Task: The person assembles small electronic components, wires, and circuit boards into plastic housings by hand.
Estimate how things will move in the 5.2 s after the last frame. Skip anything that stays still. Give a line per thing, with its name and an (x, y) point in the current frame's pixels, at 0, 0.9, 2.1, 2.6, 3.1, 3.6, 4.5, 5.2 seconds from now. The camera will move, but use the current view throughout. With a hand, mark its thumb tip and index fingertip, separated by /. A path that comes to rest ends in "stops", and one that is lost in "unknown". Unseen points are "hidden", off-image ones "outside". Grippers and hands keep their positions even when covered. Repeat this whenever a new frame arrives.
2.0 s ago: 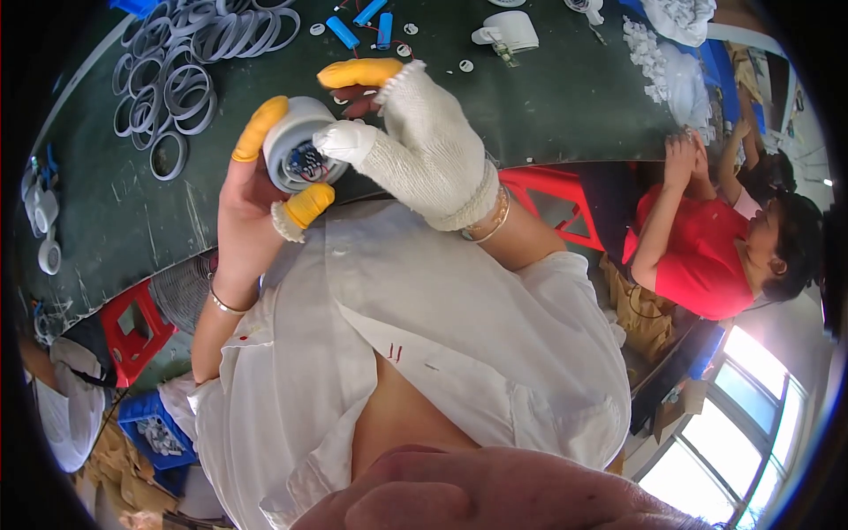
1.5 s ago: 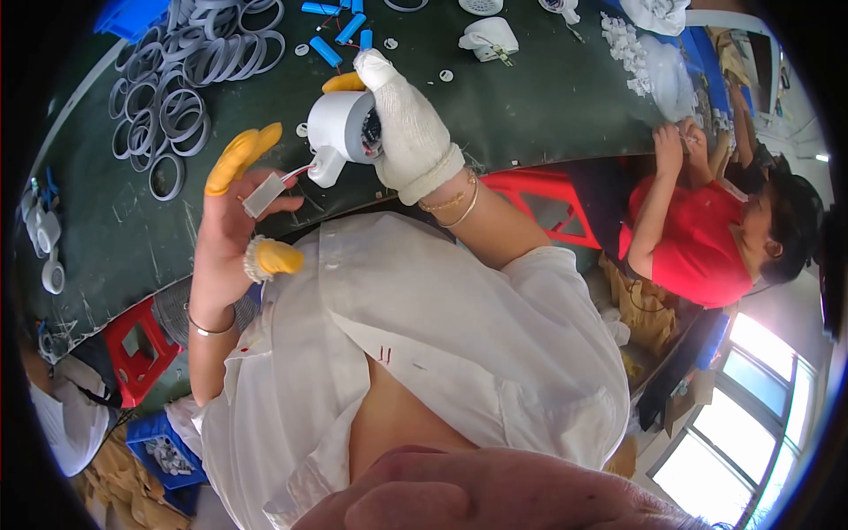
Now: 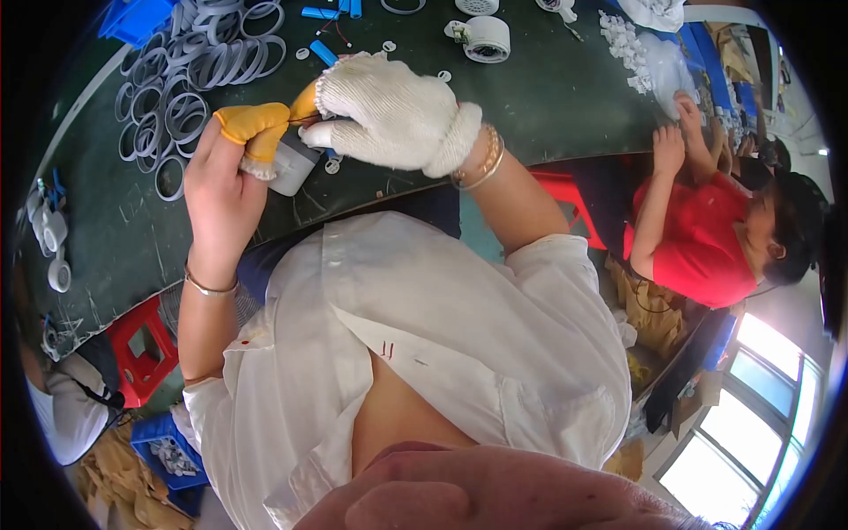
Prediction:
white plastic housing with wired circuit board: (290, 167) (287, 163) hidden (125, 191) (62, 239) stops
white plastic housing with wired circuit board: (485, 38) (485, 38) (485, 38) (484, 22) (370, 114) (261, 183) (244, 141) (250, 143)
gray plastic ring: (303, 155) (306, 164) hidden (145, 189) hidden hidden hidden hidden
blue battery with wires: hidden hidden hidden (116, 163) (55, 196) stops
left hand: (264, 141)/(271, 116) (253, 144)/(251, 115) (262, 165)/(247, 146) (69, 227)/(60, 213) (233, 161)/(257, 133) (238, 181)/(249, 148) (224, 179)/(231, 119) (291, 199)/(234, 122)
right hand: (320, 137)/(323, 106) (288, 136)/(300, 114) (290, 176)/(291, 154) (479, 25)/(482, 10) (382, 151)/(391, 78) (234, 80)/(236, 69) (307, 160)/(300, 147) (295, 164)/(290, 143)

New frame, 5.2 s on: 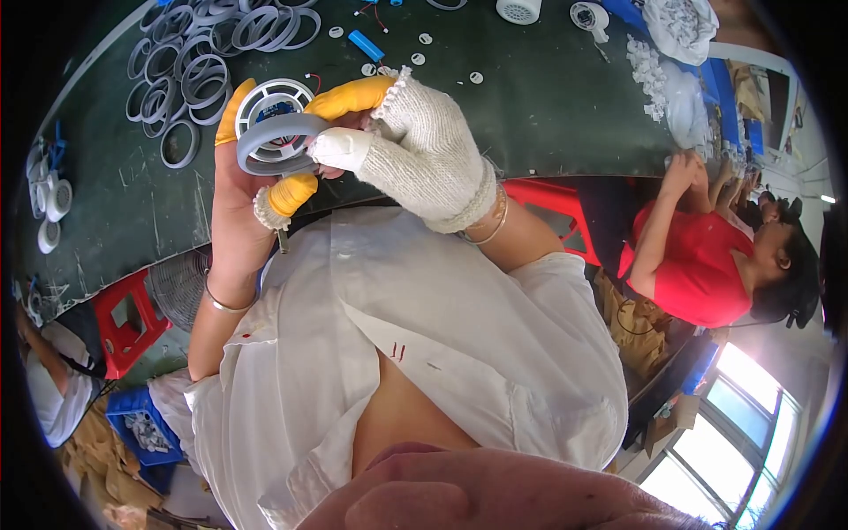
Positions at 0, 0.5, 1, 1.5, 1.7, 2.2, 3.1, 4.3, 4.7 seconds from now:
white plastic housing with wired circuit board: (276, 117) (325, 152) (346, 186) (253, 152) (250, 147) (266, 123) (292, 171) hidden (120, 176)
gray plastic ring: (284, 143) (333, 161) (358, 187) hidden hidden hidden hidden hidden (140, 178)
blue battery with wires: (331, 110) (331, 110) (331, 110) (331, 110) (327, 109) hidden hidden hidden (110, 140)
left hand: (312, 182)/(257, 93) (353, 204)/(324, 127) (306, 273)/(309, 200) (230, 155)/(224, 115) (229, 145)/(227, 110) (282, 158)/(287, 128) (263, 152)/(271, 124) (276, 161)/(261, 137) (63, 203)/(55, 188)
right hand: (326, 146)/(320, 123) (308, 190)/(327, 119) (368, 135)/(341, 148) (323, 73)/(333, 60) (315, 84)/(324, 76) (313, 141)/(308, 112) (308, 161)/(322, 130) (305, 179)/(308, 158) (514, 40)/(534, 26)

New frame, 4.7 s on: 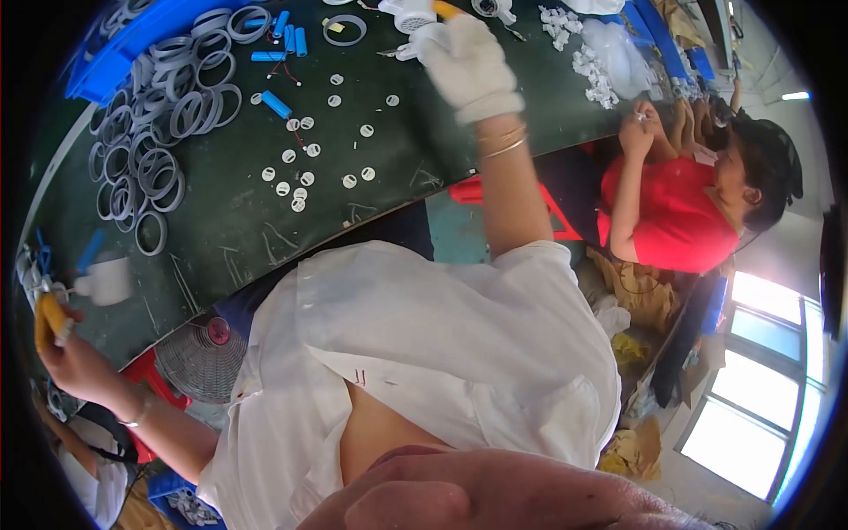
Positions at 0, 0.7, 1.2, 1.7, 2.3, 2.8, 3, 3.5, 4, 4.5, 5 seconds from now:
white plastic housing with wired circuit board: (107, 281) (54, 262) stops
white plastic housing with wired circuit board: (431, 44) (225, 210) (216, 242) (215, 207) (227, 201) (235, 208) (255, 215) (283, 216) (283, 202) (258, 187) (259, 195)
gray plastic ring: hidden hidden (234, 180) (250, 199) (240, 224) (242, 221) (262, 224) (303, 211) (305, 191) (272, 167) (272, 163)
left hand: (64, 314)/(53, 302) (228, 223)/(215, 181) (237, 262)/(202, 211) (207, 231)/(206, 181) (266, 254)/(211, 183) (269, 247)/(217, 185) (296, 256)/(246, 193) (273, 327)/(235, 236) (306, 278)/(240, 191) (262, 212)/(239, 166) (238, 184)/(261, 167)
right hand: (409, 56)/(426, 35) (205, 149)/(212, 126) (277, 194)/(266, 184) (282, 195)/(274, 187) (269, 214)/(259, 196) (267, 208)/(266, 185) (259, 241)/(255, 186) (283, 177)/(270, 186) (281, 129)/(256, 191) (266, 185)/(258, 150) (254, 171)/(249, 148)

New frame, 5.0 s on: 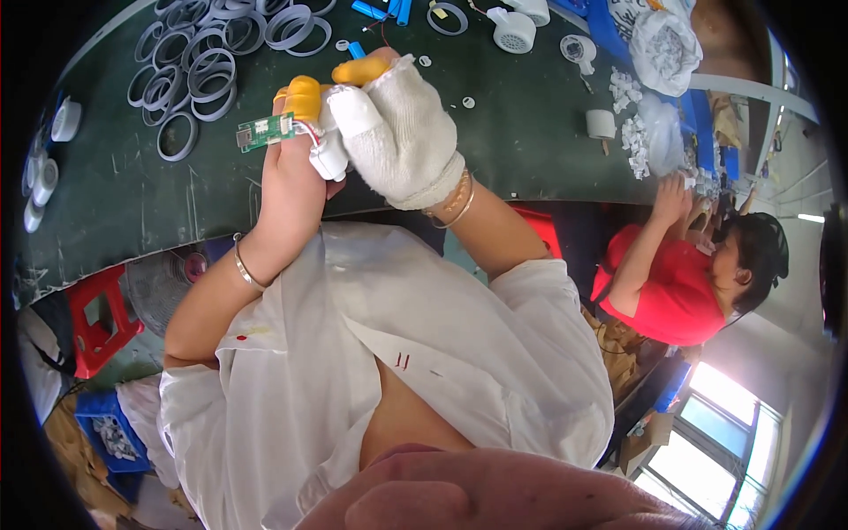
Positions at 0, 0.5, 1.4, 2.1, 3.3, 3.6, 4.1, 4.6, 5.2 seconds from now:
white plastic housing with wired circuit board: (327, 132) (347, 111) (350, 143) (318, 138) (304, 140) (342, 165) (328, 172) hidden hidden
gray plastic ring: (359, 107) (364, 103) (369, 139) (338, 134) (309, 152) (335, 177) hidden hidden hidden
blue battery with wires: (356, 50) (356, 50) (356, 50) (356, 50) (379, 135) hidden hidden hidden hidden
left hand: (304, 113)/(331, 108) (326, 111)/(316, 72) (334, 134)/(333, 96) (287, 137)/(310, 99) (274, 140)/(275, 106) (315, 157)/(325, 130) (286, 149)/(291, 116) (286, 159)/(295, 140) (293, 157)/(280, 135)
right hand: (342, 105)/(341, 81) (398, 77)/(356, 60) (373, 79)/(360, 32) (356, 135)/(340, 87) (371, 113)/(361, 112) (355, 157)/(341, 100) (345, 162)/(362, 142) (337, 172)/(356, 147) (330, 175)/(338, 165)

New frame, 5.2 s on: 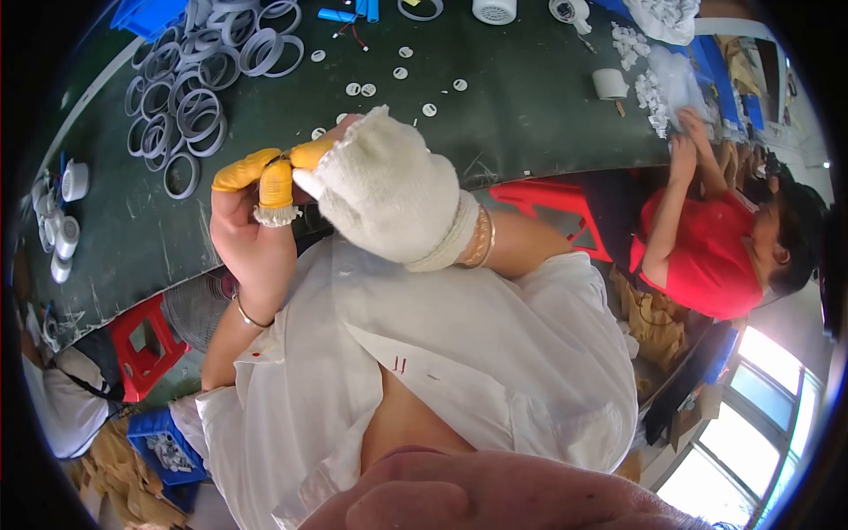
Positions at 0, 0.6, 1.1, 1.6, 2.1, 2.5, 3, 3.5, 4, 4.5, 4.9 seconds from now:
white plastic housing with wired circuit board: (494, 9) (506, 4) (254, 146) (227, 159) (287, 136) (283, 147) (326, 165) (345, 144) (266, 177) (302, 162) (301, 171)
gray plastic ring: hidden hidden hidden (266, 72) (295, 167) (293, 168) (332, 154) (361, 145) hidden hidden hidden
blue battery with wires: (337, 16) (337, 16) (337, 16) (337, 16) (337, 16) (337, 16) (337, 16) (337, 16) (337, 16) (376, 158) hidden
left hand: (284, 177)/(269, 158) (57, 227)/(43, 221) (239, 164)/(233, 124) (222, 172)/(219, 139) (312, 206)/(273, 116) (313, 204)/(269, 124) (350, 226)/(313, 153) (316, 250)/(317, 197) (233, 163)/(229, 128) (297, 149)/(294, 115) (287, 153)/(284, 127)
right hand: (319, 188)/(324, 177) (486, 6)/(503, 1) (299, 87)/(312, 80) (302, 109)/(301, 98) (343, 167)/(325, 145) (336, 165)/(319, 145) (296, 183)/(320, 147) (351, 93)/(330, 123) (378, 42)/(377, 37) (339, 113)/(310, 79) (322, 158)/(332, 130)

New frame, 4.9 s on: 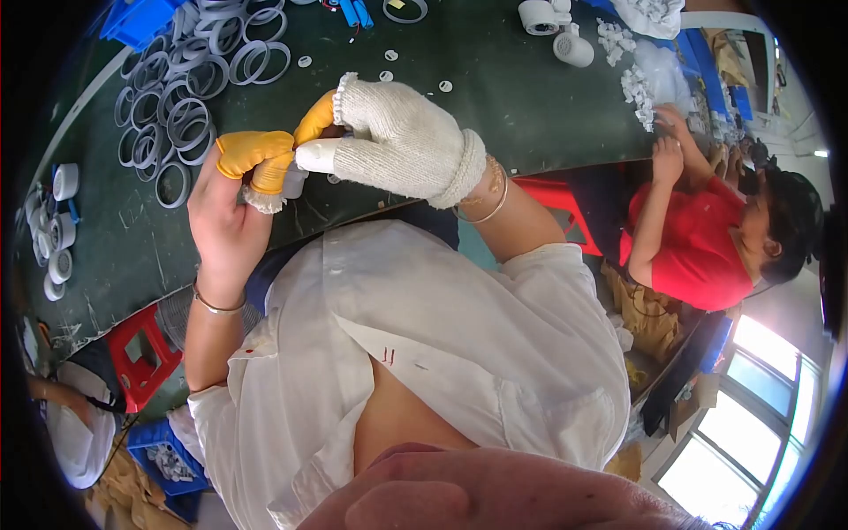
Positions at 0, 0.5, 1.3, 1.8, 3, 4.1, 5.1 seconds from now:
white plastic housing with wired circuit board: (292, 180) (297, 184) (131, 215) (96, 228) (69, 237) stops
white plastic housing with wired circuit board: (538, 16) (538, 16) (538, 16) (549, 19) (327, 122) (256, 150) (280, 158)
gray plastic ring: (404, 9) (404, 9) (404, 9) (404, 9) (404, 9) (306, 145) (289, 176)
left hand: (277, 161)/(273, 135) (257, 168)/(263, 144) (257, 175)/(240, 155) (56, 239)/(45, 226) (305, 146)/(294, 98) (257, 177)/(256, 120) (312, 211)/(269, 128)
right hand: (311, 165)/(320, 137) (296, 167)/(313, 137) (288, 186)/(294, 168) (537, 4)/(549, 3) (349, 92)/(355, 73) (352, 155)/(326, 141) (337, 171)/(314, 154)

